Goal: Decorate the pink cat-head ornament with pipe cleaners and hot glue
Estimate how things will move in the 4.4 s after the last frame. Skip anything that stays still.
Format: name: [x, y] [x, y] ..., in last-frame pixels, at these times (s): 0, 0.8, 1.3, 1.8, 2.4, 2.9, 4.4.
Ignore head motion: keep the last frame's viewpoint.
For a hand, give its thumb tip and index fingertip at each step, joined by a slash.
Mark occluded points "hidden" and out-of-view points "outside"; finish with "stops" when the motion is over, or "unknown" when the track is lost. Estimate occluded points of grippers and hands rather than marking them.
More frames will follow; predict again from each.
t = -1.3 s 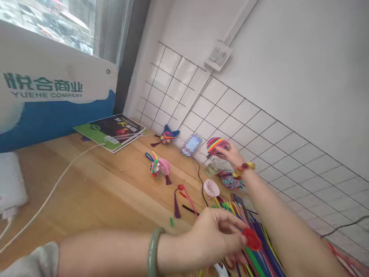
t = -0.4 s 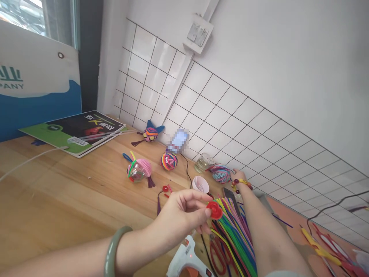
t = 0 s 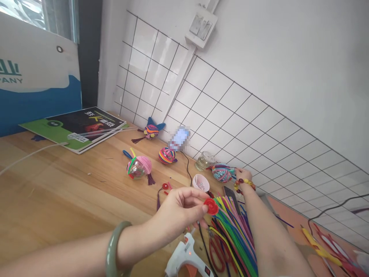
red coiled disc: [210, 206] [197, 175] [128, 194] [116, 202] stops
pastel striped ornament with blue ears: [222, 173] [246, 179] hidden outside outside outside outside
purple tassel: hidden hidden [333, 260] outside outside outside outside
left hand: [219, 210]/[210, 203] [198, 179]/[198, 174] [126, 194]/[132, 193] [184, 270]/[176, 203] outside/[246, 242] [245, 266]/[238, 270] [246, 246]/[244, 258]
right hand: [233, 168]/[235, 167] [260, 162]/[260, 160] [325, 216]/[313, 210] [270, 275]/[263, 268] [275, 245]/[260, 245] [287, 262]/[279, 258] outside

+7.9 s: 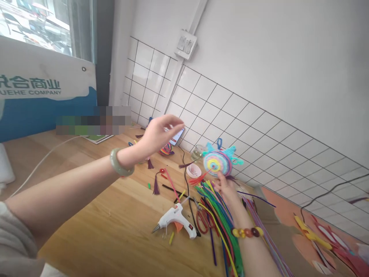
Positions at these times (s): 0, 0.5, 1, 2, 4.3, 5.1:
purple tassel: hidden hidden hidden [178, 203] [181, 197] [186, 205]
pink cat-head ornament: [143, 161] [143, 161] [132, 150] [166, 134] [133, 149] [134, 150]
left hand: [184, 126]/[183, 126] [124, 146]/[125, 145] [144, 155]/[135, 145] [163, 131]/[171, 125] [132, 155]/[133, 142] unknown

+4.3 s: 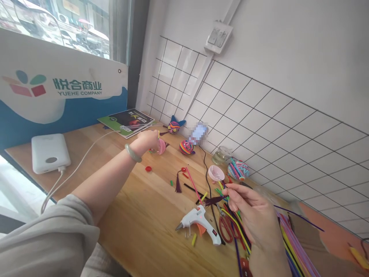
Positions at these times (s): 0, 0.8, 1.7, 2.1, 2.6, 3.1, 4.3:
red coiled disc: [148, 168] hidden [225, 170] [223, 170] [225, 177] [224, 175] [222, 172]
purple tassel: [212, 201] [218, 211] [214, 196] [211, 199] [211, 200] [207, 194] [213, 195]
right hand: [228, 191]/[227, 186] [228, 192]/[224, 186] [238, 178]/[234, 183] [229, 177]/[226, 179] [227, 176]/[223, 179] [227, 177]/[222, 174] [224, 183]/[219, 176]

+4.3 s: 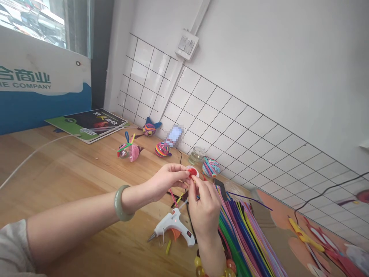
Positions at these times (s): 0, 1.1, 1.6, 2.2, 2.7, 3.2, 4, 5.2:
red coiled disc: [193, 172] [191, 171] [193, 175] [193, 175] [193, 175] [180, 151] [177, 146] [178, 149]
purple tassel: [183, 198] [182, 200] [184, 196] [185, 196] [185, 196] [160, 209] [130, 209] [130, 209]
white hot glue gun: [172, 222] [172, 222] [172, 222] [172, 222] [172, 222] [172, 222] [170, 223] [208, 177]
left hand: [194, 173]/[194, 176] [193, 171]/[191, 169] [197, 175]/[192, 174] [198, 178]/[195, 175] [197, 180]/[197, 177] [183, 153]/[182, 150] [179, 147]/[176, 145] [180, 151]/[178, 147]
right hand: [194, 183]/[189, 177] [192, 185]/[188, 186] [196, 182]/[195, 183] [196, 182]/[194, 183] [196, 181]/[194, 183] [164, 194]/[162, 196] [180, 234]/[188, 229] [203, 183]/[197, 191]

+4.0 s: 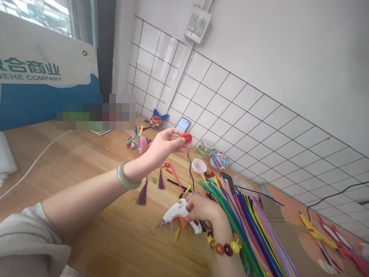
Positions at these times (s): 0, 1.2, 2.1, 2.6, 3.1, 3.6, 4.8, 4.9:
red coiled disc: [187, 138] [188, 141] [190, 146] stops
white hot glue gun: [179, 212] [221, 170] [213, 172] stops
left hand: [189, 138]/[185, 136] [190, 143]/[188, 139] [193, 150]/[190, 142] stops
right hand: [188, 222]/[196, 218] [214, 176]/[208, 183] [205, 178]/[209, 180] [205, 178]/[209, 180] [204, 178]/[208, 180] stops

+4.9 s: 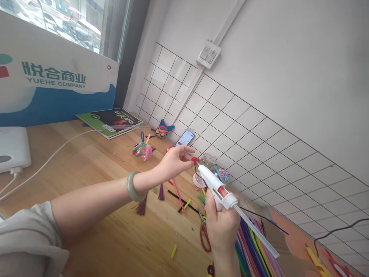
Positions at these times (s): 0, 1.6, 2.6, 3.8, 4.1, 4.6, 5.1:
red coiled disc: [195, 160] [188, 146] [181, 130] [203, 165] [204, 166] [205, 169] [206, 170]
purple tassel: [141, 206] [141, 206] [134, 202] [173, 187] [193, 179] [197, 180] [200, 181]
white hot glue gun: [217, 187] [202, 200] [168, 224] stops
left hand: [198, 164]/[195, 155] [189, 148]/[187, 139] [182, 132]/[181, 124] [205, 171]/[203, 164] [207, 172]/[204, 166] [208, 174]/[206, 169] [208, 173]/[205, 171]
right hand: [209, 193]/[212, 193] [201, 203]/[197, 207] [141, 178]/[145, 174] unknown

